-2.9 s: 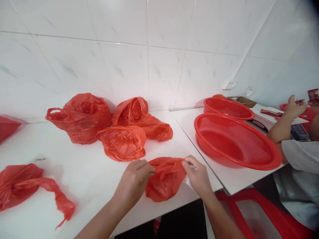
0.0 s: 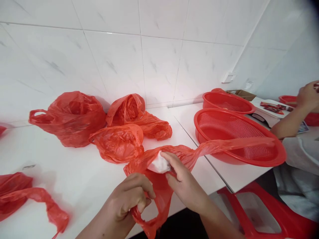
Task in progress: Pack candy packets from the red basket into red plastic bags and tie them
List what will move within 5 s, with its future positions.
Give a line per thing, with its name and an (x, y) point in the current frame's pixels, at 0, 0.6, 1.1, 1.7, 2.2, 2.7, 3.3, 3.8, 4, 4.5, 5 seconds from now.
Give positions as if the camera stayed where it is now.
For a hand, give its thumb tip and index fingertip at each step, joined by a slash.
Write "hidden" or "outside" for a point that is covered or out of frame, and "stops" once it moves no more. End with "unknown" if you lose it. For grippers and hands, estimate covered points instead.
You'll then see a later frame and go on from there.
red plastic bag: (157, 182) (149, 175) (157, 173) (157, 183) (160, 185) (165, 157) (166, 169) (166, 179) (165, 180) (166, 182) (169, 173)
crumpled white tissue: (160, 163) (147, 166) (146, 174) hidden hidden hidden hidden hidden hidden hidden hidden
left hand: (147, 196)/(136, 219) (139, 198)/(126, 212) (118, 199)/(114, 196) (133, 135)/(136, 138) (167, 139)/(166, 143) (170, 171)/(177, 167) (159, 157)/(162, 160) (164, 162)/(160, 170) (164, 162)/(158, 170) (163, 164)/(161, 171) (156, 167)/(162, 165)
right hand: (169, 173)/(161, 153) (157, 175)/(150, 168) (178, 158)/(182, 141) (201, 144)/(170, 148) unknown

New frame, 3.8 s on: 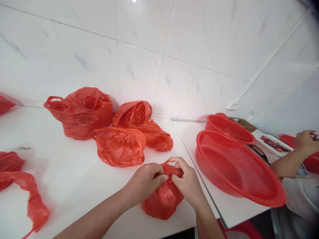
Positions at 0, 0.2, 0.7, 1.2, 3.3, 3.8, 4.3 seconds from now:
red plastic bag: (162, 195) (160, 195) (161, 197) (165, 188) (172, 119) stops
left hand: (164, 175)/(158, 183) (163, 175)/(157, 182) (162, 178)/(159, 185) (155, 179)/(161, 178) unknown
right hand: (174, 175)/(168, 164) (174, 173)/(164, 163) (174, 172)/(167, 163) (181, 162)/(179, 158) (175, 112)/(174, 114) (160, 116)/(160, 116) (133, 164)/(134, 157)

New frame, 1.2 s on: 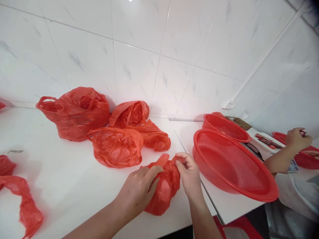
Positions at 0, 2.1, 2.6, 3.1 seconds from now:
red plastic bag: (163, 188) (169, 119) stops
right hand: (179, 161)/(177, 158) (172, 112)/(172, 114) (158, 116)/(157, 116) (130, 164)/(132, 158)

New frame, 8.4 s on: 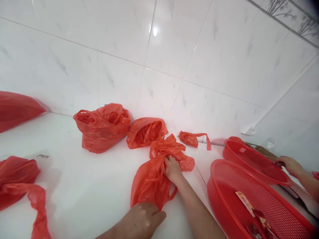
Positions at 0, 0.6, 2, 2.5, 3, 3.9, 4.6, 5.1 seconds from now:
red plastic bag: (152, 183) (150, 188) hidden (161, 182) (156, 173) (154, 171) stops
dark red candy packets: (254, 231) (254, 231) (254, 231) (244, 205) (236, 185) (159, 165) stops
left hand: (160, 222)/(164, 219) (140, 172)/(139, 171) unknown
right hand: (161, 166)/(162, 160) (154, 173)/(155, 172) (262, 228)/(251, 206) unknown

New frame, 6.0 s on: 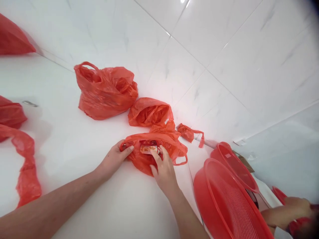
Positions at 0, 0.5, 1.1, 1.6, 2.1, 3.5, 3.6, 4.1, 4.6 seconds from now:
red plastic bag: (150, 153) (154, 153) (174, 143) (167, 150) (161, 156) (153, 148) (150, 150) (149, 150) (152, 149)
left hand: (136, 144)/(136, 144) (139, 134)/(135, 135) (172, 70)/(163, 71) (120, 136)/(116, 107) (150, 132)/(149, 129) unknown
right hand: (158, 162)/(154, 150) (177, 151)/(181, 149) (226, 129)/(229, 132) unknown

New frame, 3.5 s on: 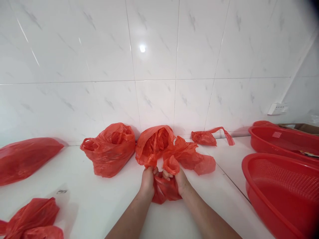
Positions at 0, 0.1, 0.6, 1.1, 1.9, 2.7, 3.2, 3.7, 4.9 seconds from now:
red plastic bag: (164, 186) (164, 188) (164, 189) (165, 187) (166, 189) (166, 182) (170, 183) (144, 208) (39, 220)
crumpled red plastic bag: (193, 157) (193, 157) (193, 157) (193, 157) (193, 157) (193, 157) (193, 157) (187, 159) (193, 155)
right hand: (166, 165)/(171, 174) (165, 165)/(165, 170) (160, 168)/(162, 167) (167, 163)/(165, 166) (160, 172)/(163, 169) (184, 162)/(185, 159) (180, 162)/(180, 161) (179, 164)/(179, 162) (175, 169)/(171, 167)

